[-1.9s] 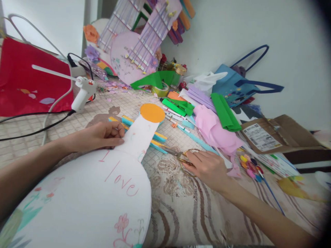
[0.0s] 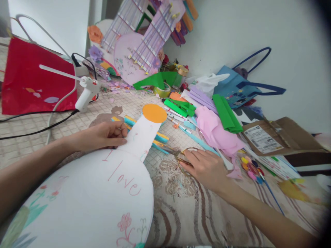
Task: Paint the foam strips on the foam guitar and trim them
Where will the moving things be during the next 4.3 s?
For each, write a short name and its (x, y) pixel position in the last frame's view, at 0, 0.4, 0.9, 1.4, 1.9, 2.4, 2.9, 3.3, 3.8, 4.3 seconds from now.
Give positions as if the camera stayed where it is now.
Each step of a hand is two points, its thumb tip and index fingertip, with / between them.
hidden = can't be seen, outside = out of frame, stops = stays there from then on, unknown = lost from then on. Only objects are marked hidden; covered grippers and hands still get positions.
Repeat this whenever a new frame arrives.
gold-handled scissors: (177, 155) (178, 154) (178, 154) (178, 156) (176, 153) (175, 152) (175, 152) (187, 155) (181, 159) (180, 156)
right hand: (181, 160)/(186, 156) (182, 160)/(187, 157) (183, 160)/(186, 156) (184, 162)/(185, 157) (181, 160)/(184, 154) (180, 159)/(183, 153) (180, 158)/(183, 154) (190, 162)/(192, 159) (186, 164)/(187, 159) (185, 162)/(187, 156)

